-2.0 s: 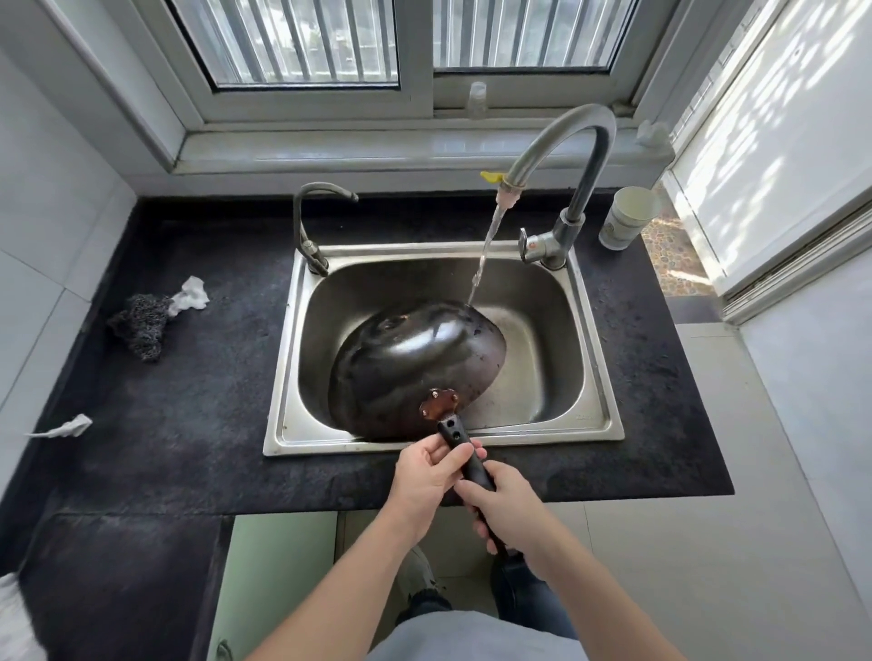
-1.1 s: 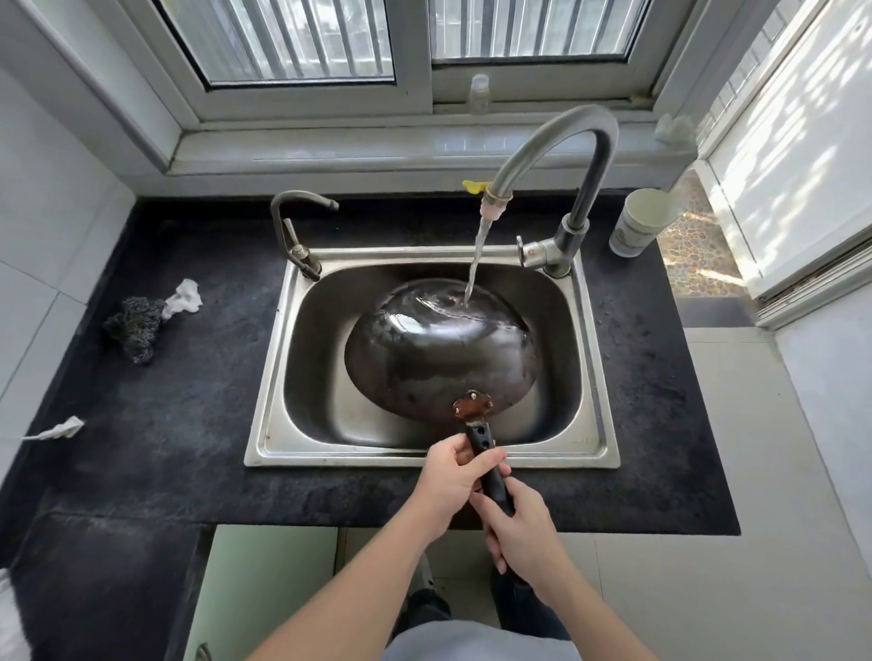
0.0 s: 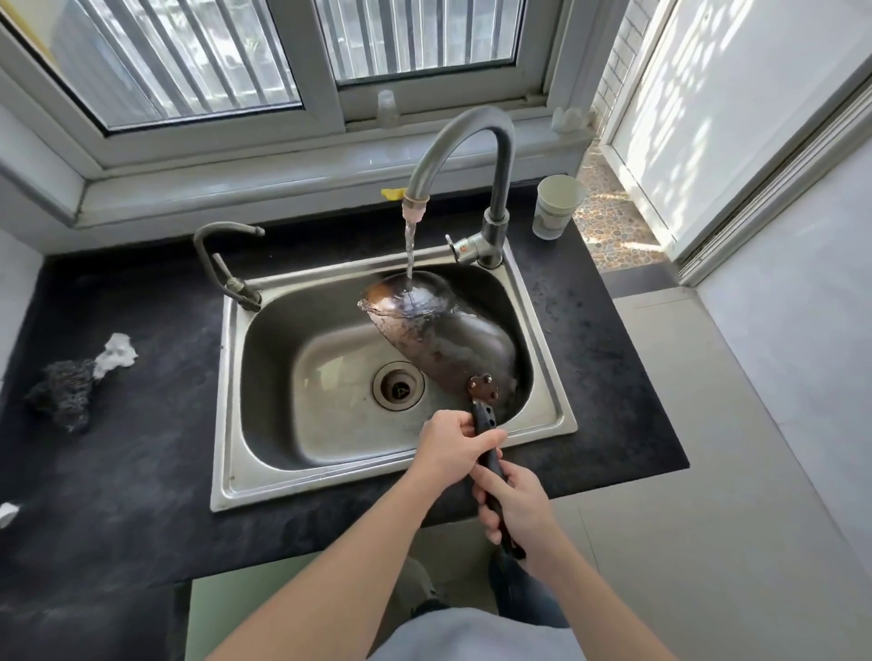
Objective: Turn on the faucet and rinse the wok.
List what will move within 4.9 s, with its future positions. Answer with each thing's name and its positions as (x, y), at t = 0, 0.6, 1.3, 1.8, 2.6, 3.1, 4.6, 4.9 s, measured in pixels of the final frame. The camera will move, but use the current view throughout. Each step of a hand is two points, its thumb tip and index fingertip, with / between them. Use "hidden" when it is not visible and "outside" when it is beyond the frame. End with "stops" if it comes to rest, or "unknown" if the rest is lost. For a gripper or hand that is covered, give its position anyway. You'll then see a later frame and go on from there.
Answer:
dark wok with black handle: (440, 334) (442, 335) (397, 348) (360, 368) (381, 349) (432, 329) (387, 370) (402, 373)
left hand: (504, 434)/(494, 441) (506, 434)/(496, 434) (455, 422)/(460, 421) (424, 433)/(437, 429) (461, 427)/(463, 429) (505, 423)/(504, 430) (457, 449)/(460, 444) (486, 475)/(483, 467)
right hand: (470, 468)/(469, 491) (473, 469)/(477, 483) (441, 464)/(449, 469) (436, 471)/(442, 456) (446, 478)/(451, 484) (478, 463)/(484, 478) (448, 501)/(452, 490) (474, 526)/(474, 518)

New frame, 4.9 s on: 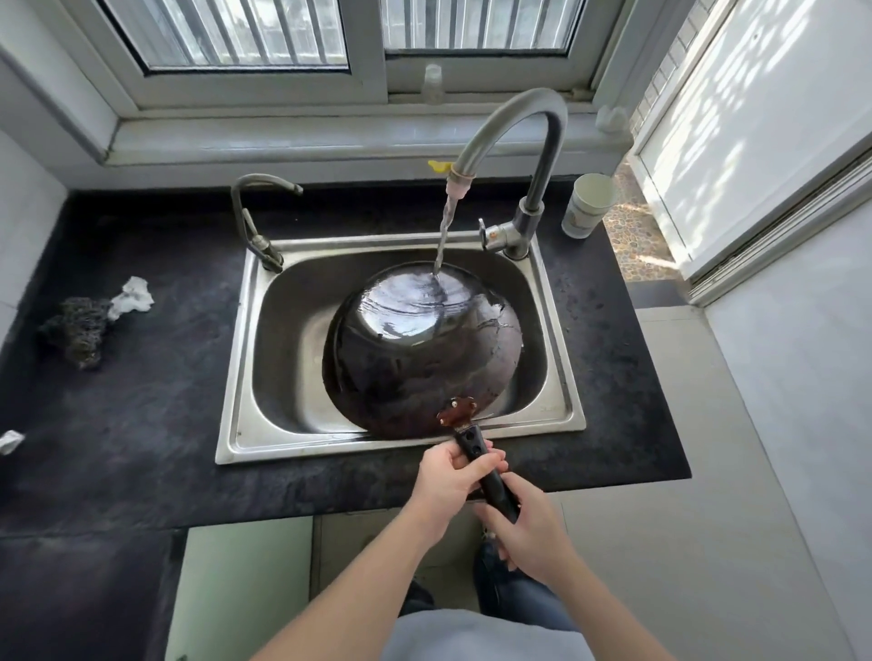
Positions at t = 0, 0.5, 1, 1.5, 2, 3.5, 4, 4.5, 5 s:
dark wok with black handle: (422, 350) (406, 344) (405, 326) (389, 347) (371, 344) (351, 336) (390, 332) (406, 316) (406, 316)
left hand: (496, 460)/(492, 452) (481, 446)/(476, 443) (480, 426)/(490, 419) (469, 443)/(476, 441) (465, 439)/(468, 443) (441, 438)/(451, 443) (454, 456)/(460, 469) (456, 453)/(458, 461) (451, 455)/(452, 459)
right hand: (479, 507)/(479, 499) (460, 491)/(464, 489) (468, 484)/(470, 486) (451, 507)/(455, 491) (452, 488)/(455, 477) (419, 488)/(423, 492) (429, 488)/(429, 496) (425, 480)/(425, 485) (501, 387)/(506, 372)

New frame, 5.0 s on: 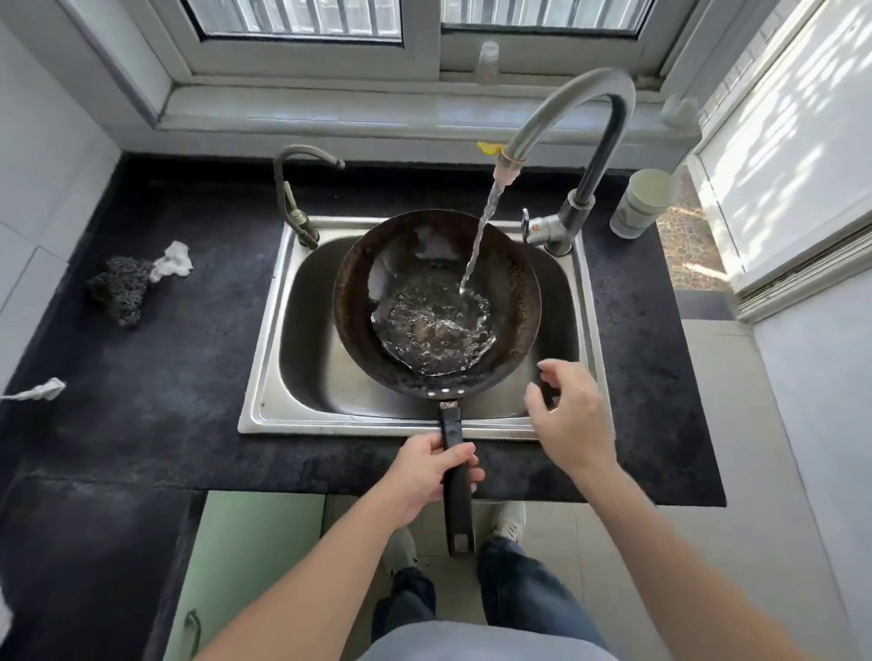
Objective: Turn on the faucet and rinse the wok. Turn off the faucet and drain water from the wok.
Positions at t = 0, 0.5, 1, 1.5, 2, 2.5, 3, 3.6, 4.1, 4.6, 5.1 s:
dark wok with black handle: (437, 304) (438, 303) (438, 307) (434, 308) (429, 310) (430, 311) (442, 323) (433, 313) (410, 327) (402, 309) (444, 321)
left hand: (471, 450)/(471, 454) (473, 448)/(473, 453) (473, 450)/(472, 457) (472, 452)/(471, 459) (473, 451)/(475, 458) (476, 456)/(475, 469) (481, 450)/(489, 463) (475, 445)/(483, 449) (476, 458)/(478, 458) (472, 440)/(473, 443) (502, 455)/(499, 457)
right hand: (530, 387)/(537, 371) (526, 284)/(521, 220) (552, 279)/(546, 215) (513, 359)/(532, 292) (444, 494)/(457, 492) (444, 478)/(438, 495) (450, 493)/(449, 513) (449, 483)/(448, 511) (448, 496)/(454, 519) (446, 480)/(450, 499) (471, 490)/(474, 510)

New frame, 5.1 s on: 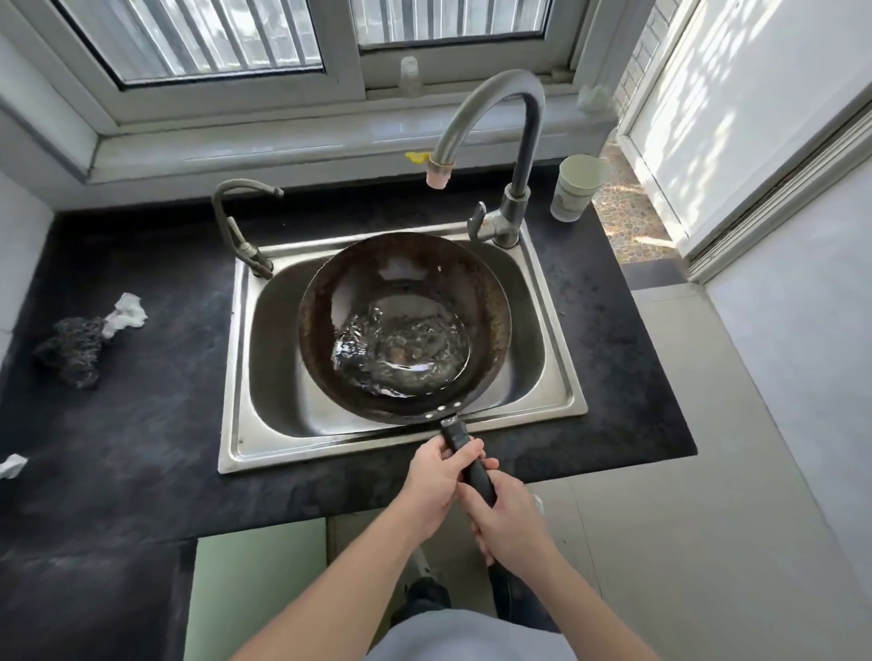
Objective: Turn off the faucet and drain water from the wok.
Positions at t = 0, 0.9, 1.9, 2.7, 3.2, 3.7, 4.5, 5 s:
dark wok with black handle: (405, 327) (395, 336) (396, 327) (333, 331) (343, 335) (339, 328) (322, 327) (339, 335)
left hand: (481, 446)/(479, 448) (471, 451)/(473, 458) (470, 436)/(471, 444) (416, 447)/(428, 444) (418, 445)/(427, 449) (426, 432)/(427, 433) (450, 406)/(460, 404) (462, 412)/(467, 414)
right hand: (456, 485)/(462, 503) (449, 491)/(455, 507) (451, 477)/(459, 495) (405, 513)/(421, 519) (411, 492)/(420, 485) (417, 483)/(423, 467) (472, 453)/(473, 458) (475, 450)/(484, 462)

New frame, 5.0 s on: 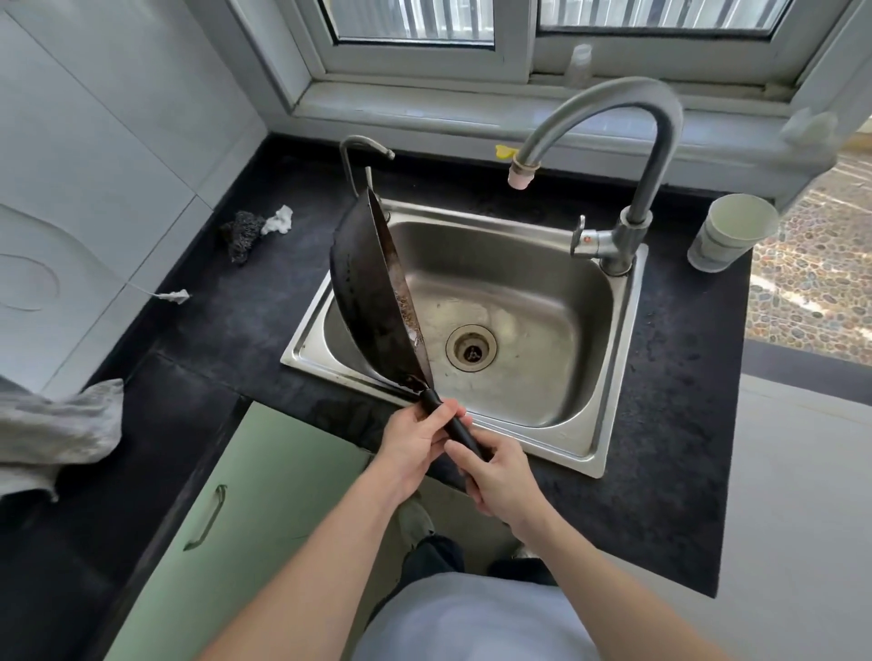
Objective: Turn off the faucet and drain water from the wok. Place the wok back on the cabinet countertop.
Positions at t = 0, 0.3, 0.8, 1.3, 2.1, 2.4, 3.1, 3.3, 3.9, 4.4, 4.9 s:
dark wok with black handle: (377, 293) (372, 297) (378, 297) (380, 295) (373, 296) (342, 311) (351, 313) (352, 315) (292, 301) (165, 389) outside
left hand: (456, 407)/(462, 412) (452, 412)/(458, 417) (452, 415)/(458, 422) (451, 416)/(455, 422) (441, 420)/(448, 426) (407, 434)/(415, 432) (373, 438)/(379, 444) (370, 437)/(381, 443) (352, 430)/(356, 429) (308, 482)/(314, 477) outside
right hand: (447, 445)/(451, 461) (439, 452)/(443, 465) (439, 456)/(444, 472) (436, 456)/(443, 478) (426, 460)/(428, 469) (390, 480)/(398, 470) (322, 487)/(327, 495) (324, 481)/(326, 501) (310, 485)/(317, 501) (299, 562)/(314, 561) outside

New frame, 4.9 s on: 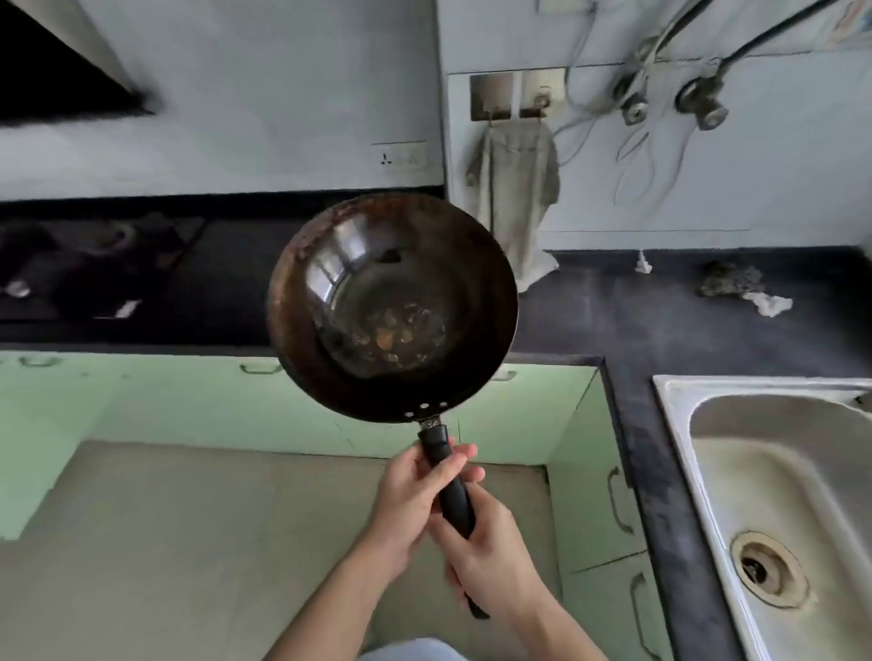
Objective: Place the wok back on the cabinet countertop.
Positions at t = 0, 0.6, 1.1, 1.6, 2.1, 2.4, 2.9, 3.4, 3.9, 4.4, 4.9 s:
dark wok with black handle: (392, 307) outside outside outside outside outside outside outside outside outside outside
left hand: (461, 457)/(461, 448) (111, 476)/(126, 467) outside outside outside outside outside outside outside outside outside
right hand: (436, 520)/(443, 523) (94, 538)/(98, 553) outside outside outside outside outside outside outside outside outside

